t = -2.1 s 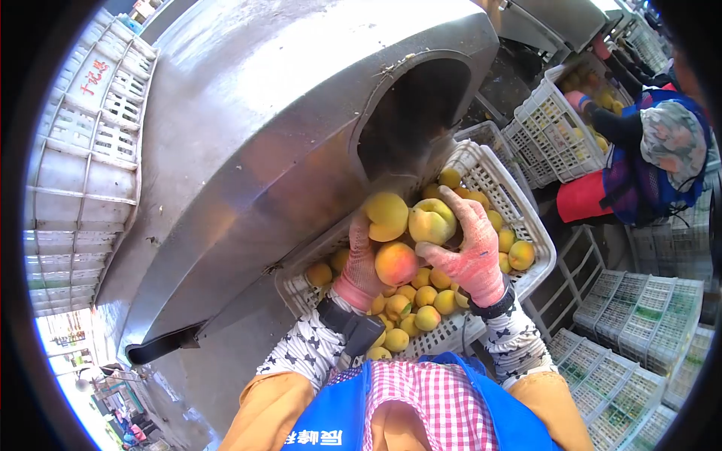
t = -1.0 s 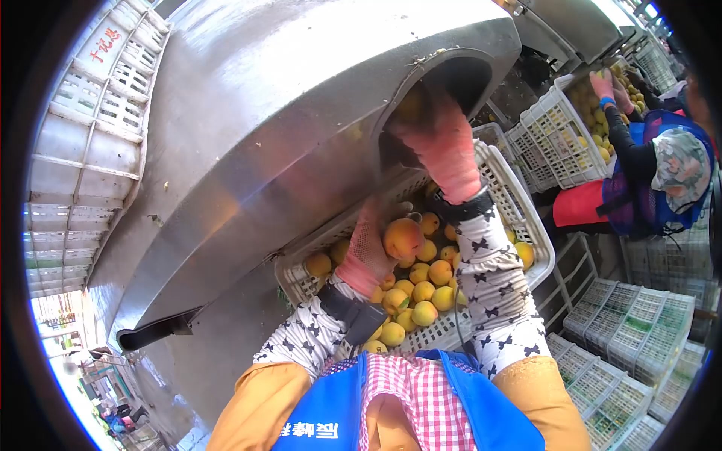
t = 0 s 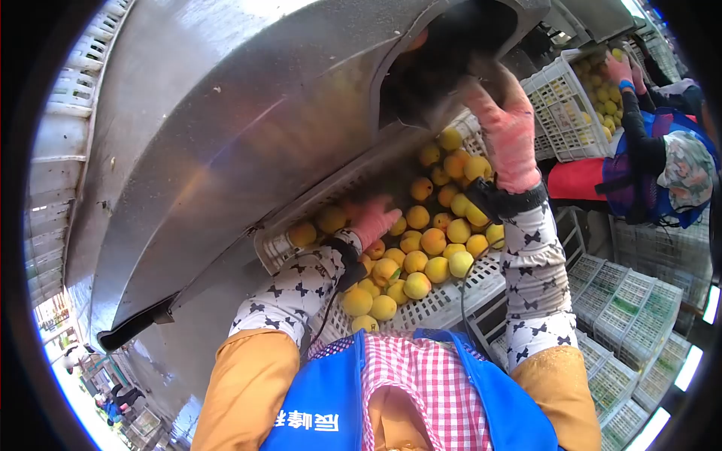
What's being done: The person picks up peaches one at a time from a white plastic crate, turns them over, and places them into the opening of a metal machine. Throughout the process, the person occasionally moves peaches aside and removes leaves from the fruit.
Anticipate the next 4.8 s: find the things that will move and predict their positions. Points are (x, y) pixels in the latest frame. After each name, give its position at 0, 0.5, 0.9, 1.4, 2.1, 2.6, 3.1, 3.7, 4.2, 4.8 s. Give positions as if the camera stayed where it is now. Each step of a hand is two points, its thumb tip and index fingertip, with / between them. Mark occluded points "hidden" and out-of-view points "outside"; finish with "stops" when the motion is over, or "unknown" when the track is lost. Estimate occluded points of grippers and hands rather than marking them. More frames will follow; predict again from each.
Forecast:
large yellow peach: hidden hidden (488, 186) (465, 126) (419, 91) hidden hidden hidden hidden hidden
orange-yellow peach: hidden hidden hidden hidden (359, 219) (326, 230) (337, 218) (398, 221) (419, 98) hidden
yellow peach: hidden hidden hidden hidden (385, 233) (391, 240) (417, 101) hidden hidden hidden
greenish-yellow peach: hidden hidden hidden hidden (362, 270) (352, 296) (357, 280) (386, 279) (379, 262) (389, 218)
left hand: (401, 210)/(390, 197) (424, 232)/(411, 208) (422, 232)/(414, 207) (428, 222)/(436, 196) (342, 223)/(376, 221) (272, 252)/(366, 209) (290, 236)/(364, 207) (401, 249)/(394, 187) (383, 229)/(374, 200) (361, 204)/(383, 189)
right hand: (459, 88)/(465, 67) (475, 222)/(469, 205) (503, 201)/(485, 168) (488, 148)/(465, 92) (395, 104)/(425, 64) (410, 268)/(402, 177) (401, 115)/(431, 74) (427, 251)/(417, 167) (403, 113)/(433, 67) (395, 244)/(403, 178)

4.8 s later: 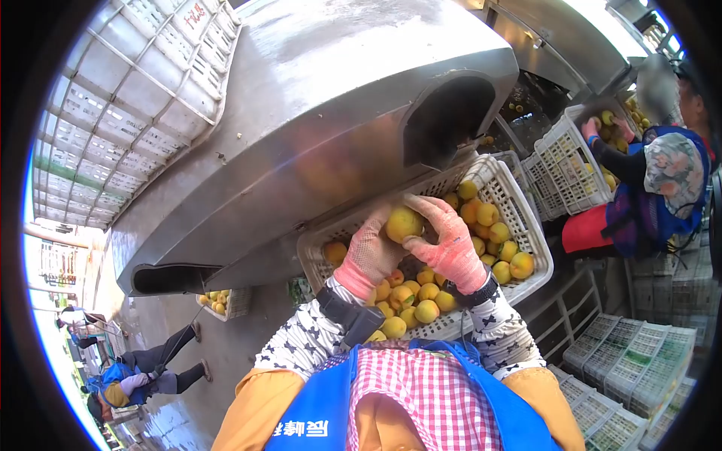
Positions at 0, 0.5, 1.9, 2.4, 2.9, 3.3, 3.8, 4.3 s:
greenish-yellow peach: (405, 224) (427, 207) hidden hidden hidden hidden hidden hidden
pale yellow peach: hidden hidden (461, 269) (467, 180) (428, 142) (433, 142) hidden hidden
golden peach: hidden hidden hidden hidden hidden hidden (381, 211) (396, 203)
yellow peach: hidden hidden hidden hidden hidden hidden (420, 224) (445, 210)
left hand: (387, 215)/(404, 207) (408, 216)/(416, 196) (455, 265)/(456, 280) (459, 265)/(451, 284) (411, 275)/(412, 299) (407, 311)/(403, 309) (346, 201)/(410, 208) (354, 196)/(419, 203)
right hand: (406, 238)/(416, 195) (418, 227)/(443, 183) (463, 278)/(463, 262) (478, 187)/(468, 166) (436, 154)/(442, 128) (425, 152)/(441, 125) (436, 218)/(451, 177) (436, 227)/(455, 175)

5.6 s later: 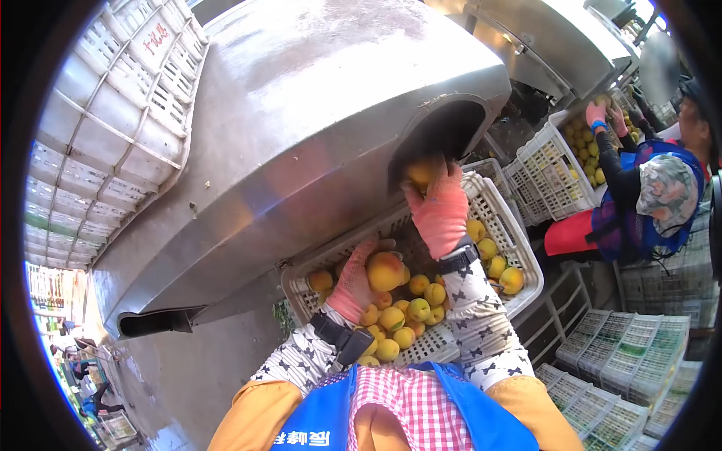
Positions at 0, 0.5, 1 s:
red-blushed yellow peach: (385, 271) (404, 247) (429, 192)
left hand: (381, 251)/(393, 247) (389, 247)/(396, 235) (395, 221)/(413, 221)
right hand: (404, 179)/(432, 147) (404, 261)/(412, 220) (415, 210)/(443, 167)

